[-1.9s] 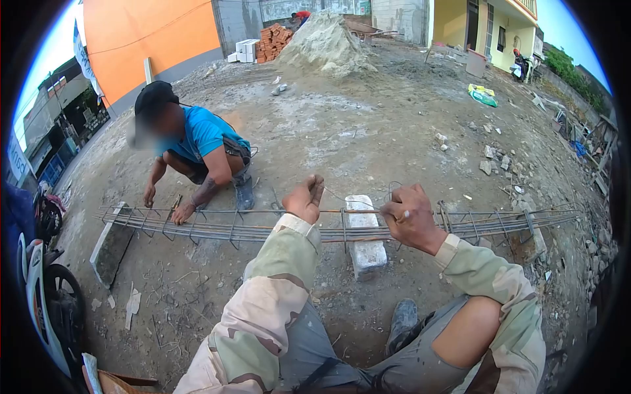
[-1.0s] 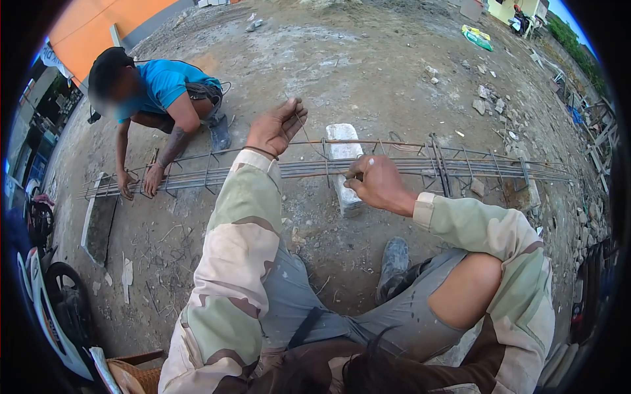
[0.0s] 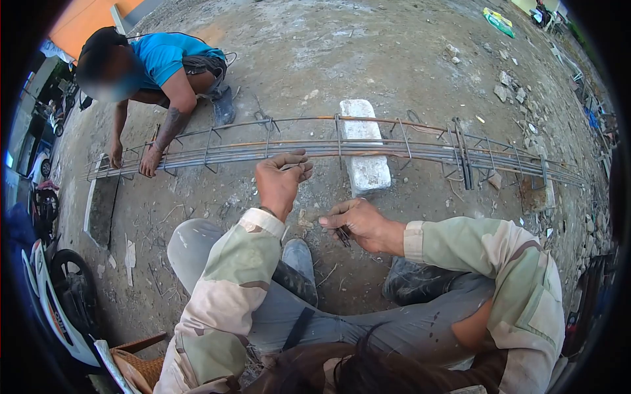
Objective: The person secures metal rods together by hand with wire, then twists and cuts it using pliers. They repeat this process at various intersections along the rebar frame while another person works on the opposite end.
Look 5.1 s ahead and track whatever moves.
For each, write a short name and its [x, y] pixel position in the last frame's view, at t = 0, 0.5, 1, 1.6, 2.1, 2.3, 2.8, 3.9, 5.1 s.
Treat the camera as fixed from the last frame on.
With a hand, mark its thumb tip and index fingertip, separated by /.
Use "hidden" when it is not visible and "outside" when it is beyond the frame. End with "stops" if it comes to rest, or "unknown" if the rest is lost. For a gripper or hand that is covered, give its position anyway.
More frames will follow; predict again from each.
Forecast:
thin metal tie wire: [308, 192] [327, 209] [339, 187] [342, 165] [338, 157] [338, 157] [338, 152] [340, 157] [339, 157]
left hand: [308, 166]/[306, 154] [319, 189]/[320, 186] [328, 163]/[331, 161] [337, 161]/[339, 156] [344, 158]/[339, 155] [343, 159]/[337, 157] [341, 158]/[338, 157] [336, 149]/[336, 153] [334, 157]/[337, 160]
right hand: [321, 221]/[327, 225] [332, 212]/[332, 216] [334, 205]/[334, 208] [353, 158]/[353, 146] [337, 149]/[341, 145] [334, 149]/[340, 145] [332, 137]/[341, 136] [355, 175]/[346, 159] [347, 149]/[347, 144]

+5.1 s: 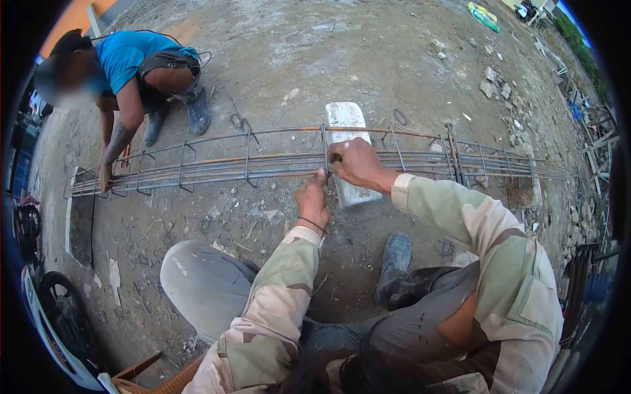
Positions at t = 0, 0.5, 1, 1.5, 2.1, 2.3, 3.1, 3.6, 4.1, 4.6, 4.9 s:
long steel pliers with dark handles: [455, 158] [455, 158] [455, 158] [455, 158] [455, 158] [455, 158] [455, 158] [455, 158] [464, 151] [350, 234] [338, 238]
thin metal tie wire: [328, 170] [327, 169] [327, 177] [321, 186] [324, 192] [329, 184] [328, 184] [324, 185] [326, 180] [323, 189] [325, 187]
left hand: [323, 170]/[325, 172] [325, 174]/[325, 170] [326, 176]/[323, 172] [318, 180]/[319, 178] [325, 180]/[325, 176] [325, 179]/[324, 177] [325, 176]/[315, 181] [317, 172]/[322, 174] [333, 176]/[329, 185] [323, 187]/[320, 181] [319, 188]/[320, 182]
right hand: [338, 162]/[336, 156] [335, 165]/[329, 160] [328, 182]/[328, 177] [329, 187]/[330, 182] [333, 199]/[326, 189] [341, 192]/[340, 188] [330, 188]/[332, 188] [465, 162]/[474, 163] [460, 162]/[467, 169] [342, 244]/[342, 256] [334, 252]/[340, 258]

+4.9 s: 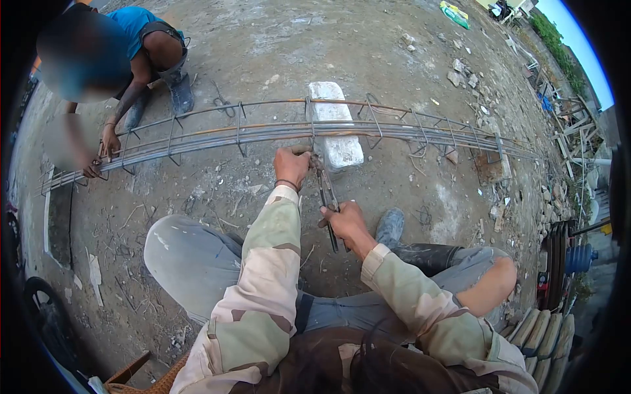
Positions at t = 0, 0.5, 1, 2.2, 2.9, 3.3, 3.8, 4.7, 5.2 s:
long steel pliers with dark handles: [326, 199] [322, 191] [324, 191] [332, 179] [317, 183] [322, 188] [317, 188] [314, 176] [316, 173]
left hand: [307, 153]/[307, 149] [308, 157]/[304, 149] [310, 156]/[303, 150] [307, 156]/[302, 146] [320, 149]/[322, 152] [326, 148]/[329, 157] [306, 141]/[298, 140] [309, 131]/[320, 126] [309, 133]/[319, 130]
right hand: [325, 210]/[330, 217] [317, 197]/[318, 196] [320, 196]/[322, 194] [327, 182]/[334, 186] [311, 188]/[316, 200] [316, 188]/[316, 199] [317, 192]/[316, 203] [320, 189]/[315, 211] [319, 186]/[312, 207]

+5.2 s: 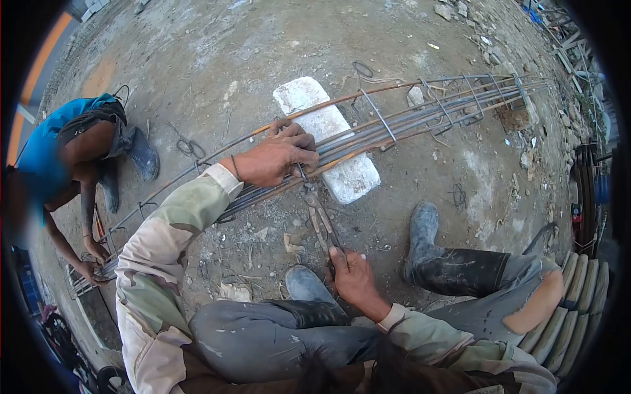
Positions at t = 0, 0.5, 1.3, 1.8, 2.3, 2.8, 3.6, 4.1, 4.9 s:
long steel pliers with dark handles: [323, 226] [334, 236] [334, 227] [341, 269] [338, 257] [343, 243] [336, 278] [495, 342] [550, 365]
thin metal tie wire: [307, 184] [308, 188] [306, 181] [311, 203] [310, 193] [309, 190] [305, 216] [444, 255] [455, 213]
left hand: [297, 176]/[308, 168] [286, 203]/[293, 154] [272, 193]/[286, 148] [278, 194]/[287, 150] [278, 198]/[284, 150] [281, 202]/[285, 152] [281, 202]/[278, 157] [414, 266]/[420, 225] [455, 215]/[457, 206]
right hand: [332, 247]/[333, 266] [346, 254]/[336, 270] [334, 238]/[343, 233] [340, 268]/[336, 276] [350, 258]/[337, 277] [353, 264]/[365, 258] [345, 278]/[341, 295] [471, 301]/[459, 337] [526, 352]/[512, 295]

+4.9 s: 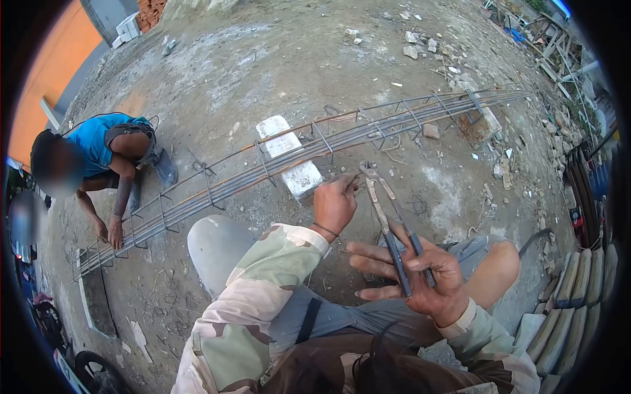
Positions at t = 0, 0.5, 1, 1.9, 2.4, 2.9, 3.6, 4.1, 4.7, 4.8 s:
long steel pliers with dark handles: [391, 226] [404, 196] [417, 217] [417, 180] stops
thin metal tie wire: [355, 180] [377, 177] [357, 192] [341, 222] [338, 208] [330, 174] [334, 185] [342, 180] [339, 177] [339, 176]
left hand: [354, 181]/[356, 176] [381, 169]/[389, 182] [350, 179]/[357, 181] [338, 217]/[342, 215] [337, 200]/[340, 199] [331, 177]/[340, 179] [330, 187]/[333, 186] [340, 179]/[345, 175] [334, 175]/[337, 172] [335, 176]/[336, 172]
right hand: [411, 262]/[384, 212] [420, 246]/[403, 195] [441, 257]/[423, 251] [348, 156]/[318, 114] [341, 153]/[317, 114] [335, 168]/[329, 165] [331, 175]/[329, 172] [337, 169]/[335, 169] stops

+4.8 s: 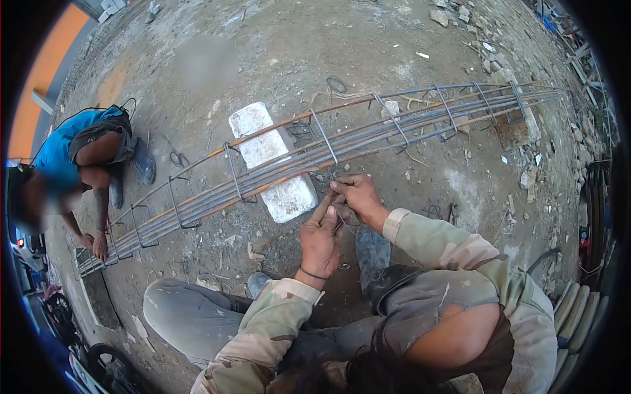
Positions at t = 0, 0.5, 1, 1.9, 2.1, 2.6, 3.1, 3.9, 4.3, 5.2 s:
thin metal tie wire: [338, 199] [334, 194] [341, 193] [336, 187] [335, 189] [354, 165] [346, 177] [331, 179] [332, 177] [335, 174]
left hand: [331, 207]/[335, 195] [327, 205]/[332, 194] [325, 209]/[329, 197] [327, 205]/[325, 194] [327, 203]/[325, 191] [335, 191]/[331, 175] [331, 194]/[330, 177] [322, 193]/[330, 180] [330, 177]/[333, 167] [331, 156]/[332, 166]
right hand: [332, 183]/[330, 186] [333, 180]/[331, 181] [365, 153]/[365, 142] [361, 144]/[353, 125] [362, 147]/[355, 129] [365, 135]/[360, 119] [360, 159]/[355, 152] [332, 164]/[332, 158] [336, 169]/[334, 164] [350, 169]/[343, 166]

